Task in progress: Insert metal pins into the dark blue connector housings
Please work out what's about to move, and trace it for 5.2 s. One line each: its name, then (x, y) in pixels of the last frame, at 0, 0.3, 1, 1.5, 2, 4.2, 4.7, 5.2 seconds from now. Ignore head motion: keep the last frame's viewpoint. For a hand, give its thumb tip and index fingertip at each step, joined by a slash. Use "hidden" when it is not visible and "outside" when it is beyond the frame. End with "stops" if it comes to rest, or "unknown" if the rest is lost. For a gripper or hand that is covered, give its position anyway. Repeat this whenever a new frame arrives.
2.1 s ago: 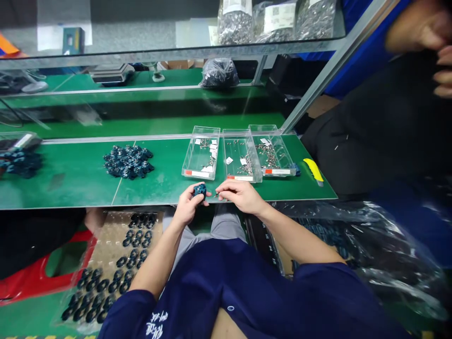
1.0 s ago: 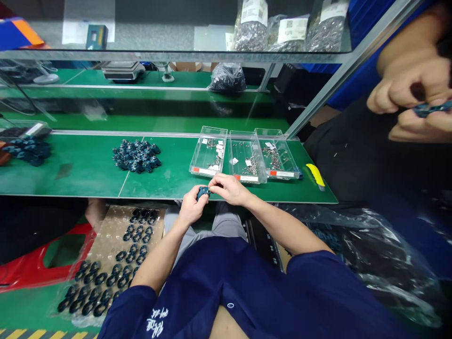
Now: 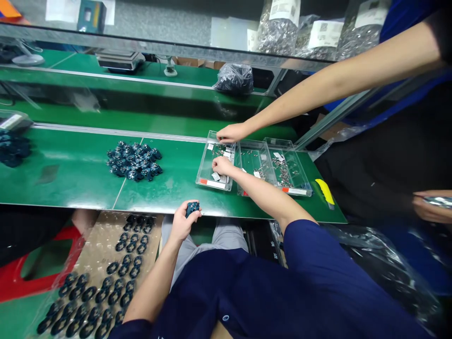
dark blue connector housing: (193, 208) (195, 210) (187, 203) (190, 209) (203, 203) hidden hidden hidden
small metal pin: hidden hidden (207, 181) (205, 213) (217, 209) hidden hidden hidden
left hand: (199, 211)/(197, 202) (201, 213)/(199, 204) (201, 205)/(194, 198) (207, 210)/(195, 201) (212, 211)/(201, 193) (107, 173)/(93, 162) (118, 207)/(107, 200) (137, 217)/(128, 201)
right hand: (216, 170)/(214, 169) (217, 161)/(215, 162) (210, 182)/(209, 184) (209, 217)/(205, 214) (223, 209)/(219, 210) unknown

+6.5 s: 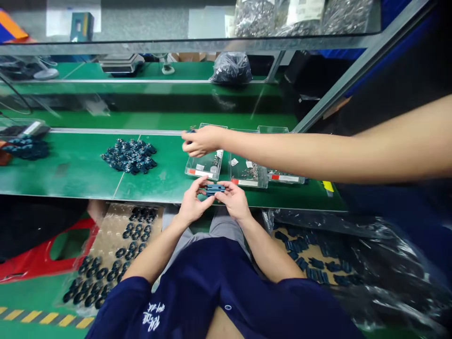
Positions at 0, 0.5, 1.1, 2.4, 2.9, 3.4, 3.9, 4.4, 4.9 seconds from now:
dark blue connector housing: (214, 189) (206, 193) (200, 193) (203, 198) (209, 198) (216, 198) (219, 195) (210, 190) (211, 194)
left hand: (214, 198)/(211, 179) (214, 196)/(211, 186) (210, 195)/(205, 184) (207, 201)/(209, 192) (209, 201)/(216, 194) (212, 202)/(222, 194) (221, 198)/(227, 189) (217, 197)/(210, 184) (216, 199)/(211, 187)
right hand: (213, 193)/(215, 185) (252, 167)/(249, 167) unknown

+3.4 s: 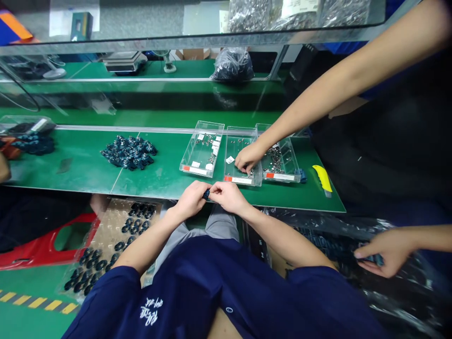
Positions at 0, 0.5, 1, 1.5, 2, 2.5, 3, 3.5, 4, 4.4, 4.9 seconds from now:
dark blue connector housing: (207, 194) (207, 192) (197, 191) (200, 196) (201, 194) (198, 187) (191, 188) (195, 189) (196, 193) (187, 193) (180, 188)
small metal pin: hidden hidden hidden hidden hidden (208, 190) (190, 194) (189, 191) hidden hidden hidden
left hand: (203, 198)/(213, 191) (211, 194)/(217, 185) (208, 193)/(203, 181) (208, 195)/(204, 184) (203, 198)/(202, 184) (201, 194)/(198, 182) (187, 195)/(184, 183) (187, 197)/(192, 186) (191, 198)/(194, 192) (183, 194)/(181, 187) (171, 186)/(171, 178)
right hand: (211, 195)/(212, 197) (212, 193)/(216, 189) (283, 157)/(278, 157) (276, 165)/(274, 163) (276, 153)/(275, 153) (209, 184)/(215, 186) (191, 191)/(192, 191) (191, 190)/(189, 192) (191, 191)/(191, 192) (209, 143)/(208, 146) (201, 144)/(202, 142)

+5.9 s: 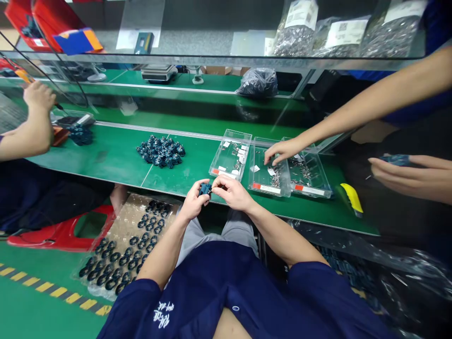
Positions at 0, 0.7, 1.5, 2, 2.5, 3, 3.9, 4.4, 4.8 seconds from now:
dark blue connector housing: (205, 189) (199, 191) (141, 157) hidden hidden hidden hidden hidden hidden
dark blue connector housing: hidden hidden hidden hidden (301, 247) (270, 211) (232, 194) (221, 183) (217, 184)
left hand: (208, 194)/(208, 181) (199, 194)/(202, 186) (143, 162)/(132, 155) (153, 194)/(144, 188) (182, 202)/(178, 196) (261, 224)/(263, 196) (237, 200)/(239, 191) (229, 188)/(227, 179) (229, 187)/(224, 181)
right hand: (213, 189)/(214, 192) (199, 190)/(205, 187) (301, 235)/(298, 241) unknown

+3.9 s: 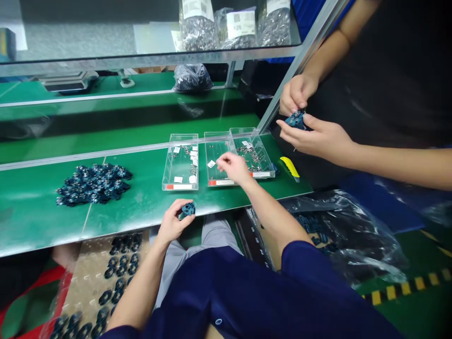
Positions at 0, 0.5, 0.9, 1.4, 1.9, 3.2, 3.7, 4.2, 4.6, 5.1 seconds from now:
dark blue connector housing: (187, 210) (173, 203) (167, 207) (161, 224) (171, 216) (191, 207) (205, 198) (190, 201) (187, 207) (167, 216)
small metal pin: hidden hidden (188, 202) (173, 221) hidden hidden hidden hidden hidden hidden
small metal pin: hidden hidden hidden hidden hidden hidden hidden hidden (215, 203) (185, 216)
left hand: (194, 215)/(194, 203) (183, 204)/(179, 194) (180, 206)/(174, 200) (173, 221)/(168, 215) (172, 221)/(169, 205) (190, 211)/(193, 199) (209, 205)/(201, 192) (193, 208)/(193, 194) (200, 209)/(193, 201) (181, 216)/(176, 209)
right hand: (215, 165)/(214, 166) (203, 137)/(209, 146) (192, 197)/(192, 202) (175, 224)/(177, 221) (175, 221)/(177, 220) (194, 210)/(198, 206) (219, 192)/(221, 192) (252, 161)/(252, 162) (223, 203)/(221, 206) (188, 222)/(183, 216)

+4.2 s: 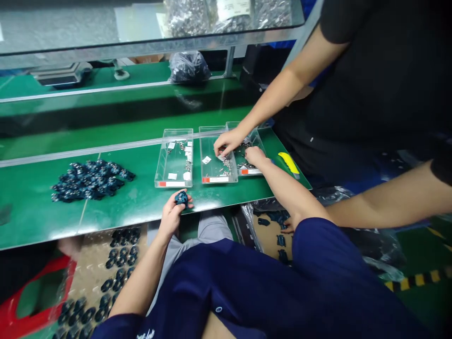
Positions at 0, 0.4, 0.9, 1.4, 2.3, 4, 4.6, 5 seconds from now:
dark blue connector housing: (182, 198) (177, 204) (156, 214) (161, 209) (167, 213) (137, 212) (140, 218) (146, 217)
small metal pin: hidden (206, 200) (174, 214) (165, 212) hidden hidden hidden hidden
left hand: (184, 205)/(185, 191) (190, 207)/(184, 199) (169, 214)/(166, 206) (165, 216)/(166, 206) (172, 217)/(174, 212) (145, 211)/(141, 205) (153, 215)/(146, 210) (158, 214)/(145, 208)
right hand: (249, 156)/(249, 157) (214, 201)/(212, 203) (176, 220)/(172, 214) (170, 213)/(168, 213) (169, 213)/(168, 214) (164, 152)/(167, 156) (155, 214)/(151, 209) (161, 215)/(160, 216)

